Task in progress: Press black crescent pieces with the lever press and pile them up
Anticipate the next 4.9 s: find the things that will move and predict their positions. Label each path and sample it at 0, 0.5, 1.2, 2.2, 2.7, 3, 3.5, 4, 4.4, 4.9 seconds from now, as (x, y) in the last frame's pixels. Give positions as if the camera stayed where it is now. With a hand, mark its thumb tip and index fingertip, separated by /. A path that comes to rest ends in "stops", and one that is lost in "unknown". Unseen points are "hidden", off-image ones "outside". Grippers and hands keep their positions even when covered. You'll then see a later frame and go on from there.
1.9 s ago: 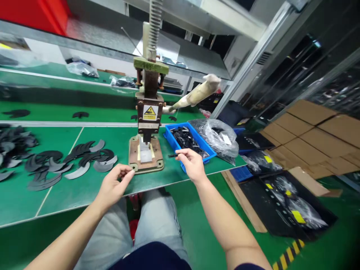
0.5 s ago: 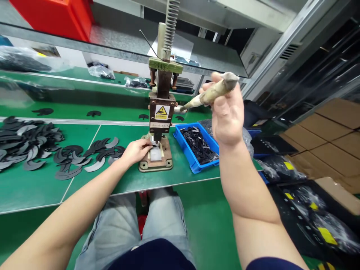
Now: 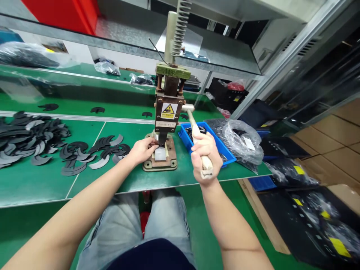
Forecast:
tape-wrapped press lever: (197, 137) (195, 134) (195, 135) (198, 136) (194, 134) (190, 133) (185, 132) (188, 133) (193, 133) (190, 133)
black crescent piece: (100, 163) (115, 159) (121, 155) (157, 148) (153, 137) (158, 143) stops
black crescent piece: hidden hidden hidden hidden hidden hidden (126, 154) (128, 159) (140, 155) (152, 143)
left hand: (158, 146)/(159, 145) (119, 159)/(121, 154) (122, 159)/(120, 159) (161, 143)/(156, 144) (155, 126)/(155, 131) (150, 138)/(153, 139) (124, 157)/(123, 152) (126, 164)/(124, 159) (138, 157)/(138, 156) (154, 144)/(151, 146)

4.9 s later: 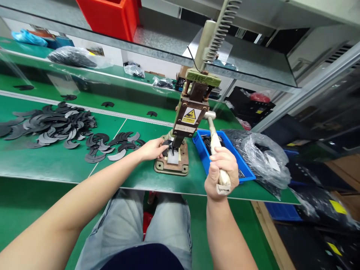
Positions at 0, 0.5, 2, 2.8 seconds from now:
tape-wrapped press lever: (216, 143) (216, 143) (237, 107) (237, 107)
small black clip strip: hidden hidden (157, 177) (155, 187)
black crescent piece: (173, 149) (173, 149) (164, 172) (162, 174)
black crescent piece: (166, 146) (166, 146) (150, 174) (154, 183)
left hand: (168, 147)/(165, 148) (171, 146)/(165, 147) (160, 168)/(154, 172) (161, 184)/(160, 182)
right hand: (212, 165)/(212, 166) (214, 165)/(213, 166) (162, 173)/(162, 170) (165, 188)/(160, 185)

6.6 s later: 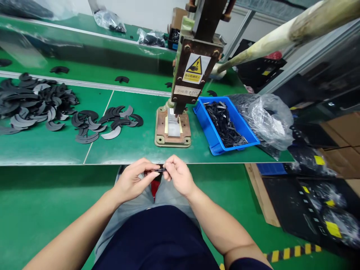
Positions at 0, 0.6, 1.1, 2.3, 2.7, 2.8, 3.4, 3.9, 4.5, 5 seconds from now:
tape-wrapped press lever: (276, 40) (276, 40) (292, 36) (228, 104) stops
small black clip strip: (161, 169) (163, 172) (171, 120) (177, 119) (177, 119) (177, 119) hidden hidden hidden hidden
black crescent piece: hidden hidden hidden (125, 121) (128, 118) (138, 119) (171, 118) (173, 120) stops
left hand: (156, 174)/(160, 168) (157, 176)/(163, 172) (165, 121)/(168, 121) (127, 124)/(125, 118) (133, 119)/(124, 120) (144, 113)/(135, 117) (175, 119)/(169, 119) (179, 120)/(175, 119) (87, 131)/(83, 128) (97, 138)/(82, 140)
right hand: (166, 163)/(166, 168) (165, 163)/(165, 169) (296, 54)/(324, 9) (225, 127)/(224, 128) (224, 128)/(223, 129) (225, 129)/(224, 130) (222, 134)/(225, 133) (227, 134)/(223, 139) (229, 131)/(225, 136) (228, 130)/(227, 135)

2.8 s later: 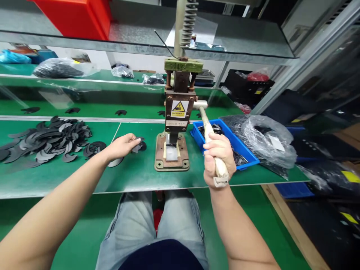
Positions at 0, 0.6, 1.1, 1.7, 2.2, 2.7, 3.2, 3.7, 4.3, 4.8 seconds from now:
black crescent piece: (137, 147) (167, 144) stops
black crescent piece: hidden hidden hidden (116, 159) (116, 159) (116, 159) (139, 160) (143, 162) (157, 145) (163, 144)
left hand: (143, 141)/(135, 145) (171, 144)/(166, 144) (174, 145)/(171, 144) (93, 160)/(91, 158) (101, 167)/(88, 169) (98, 165)/(84, 170) (136, 158)/(132, 155) (139, 166)/(140, 165) (161, 145)/(155, 146) (168, 144)/(161, 144)
right hand: (206, 154)/(206, 155) (204, 159)/(207, 158) (208, 159)/(207, 164) (208, 156)/(208, 160) stops

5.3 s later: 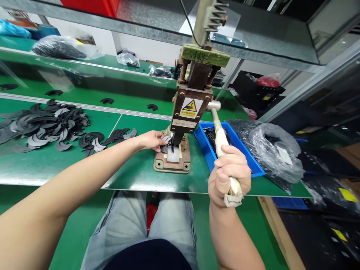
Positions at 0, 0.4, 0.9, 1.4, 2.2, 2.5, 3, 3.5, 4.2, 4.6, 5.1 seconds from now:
tape-wrapped press lever: (222, 140) (250, 128) (289, 86) stops
small black clip strip: hidden hidden (167, 162) (169, 181) (163, 182) (169, 187) (200, 154) hidden hidden hidden hidden
black crescent piece: (172, 146) (172, 146) (162, 160) (164, 181) (162, 177) (165, 180) (196, 155) hidden hidden hidden hidden
black crescent piece: (165, 143) (166, 144) (155, 159) (154, 177) (158, 183) (162, 185) (193, 156) hidden hidden hidden hidden
small black clip strip: hidden hidden hidden hidden hidden hidden hidden hidden hidden (231, 154) (162, 198)
left hand: (172, 145)/(164, 143) (174, 144)/(166, 144) (161, 158)/(151, 159) (159, 178)/(150, 177) (163, 178)/(148, 185) (163, 183)/(159, 181) (161, 174)/(155, 179) (159, 174)/(158, 178) (161, 176)/(152, 182) (157, 170)/(158, 168) (160, 191)/(165, 184)
right hand: (222, 172)/(219, 173) (260, 141)/(259, 130) (180, 164)/(183, 155) (160, 178)/(161, 177) (164, 189)/(161, 185) (169, 194)/(166, 189) (204, 155)/(202, 153) unknown

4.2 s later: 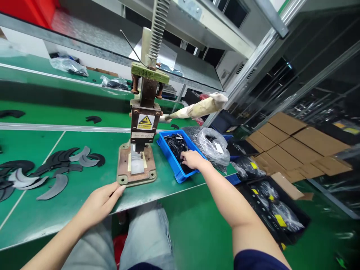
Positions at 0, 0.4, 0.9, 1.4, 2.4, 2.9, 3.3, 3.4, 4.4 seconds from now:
tape-wrapped press lever: (195, 110) (195, 110) (195, 110) (195, 110) (172, 143) stops
small black clip strip: hidden (183, 152) (126, 204) (127, 203) (131, 156) (131, 155) (131, 155) (131, 155) hidden
black crescent piece: (55, 188) (55, 188) (55, 188) (55, 188) (55, 188) (56, 178) (67, 181) (73, 179) (132, 155)
left hand: (125, 188)/(115, 199) (120, 184)/(121, 181) (125, 203)/(130, 195) (122, 206)/(126, 202) (129, 157)/(135, 156) (64, 179)/(51, 178) (72, 184)/(62, 180) (75, 183)/(67, 178) (137, 152)/(129, 154)
right hand: (181, 162)/(182, 159) (184, 154)/(181, 152) (134, 199)/(128, 197) (135, 198)/(129, 196) (171, 164)/(173, 166) (171, 164)/(172, 169) stops

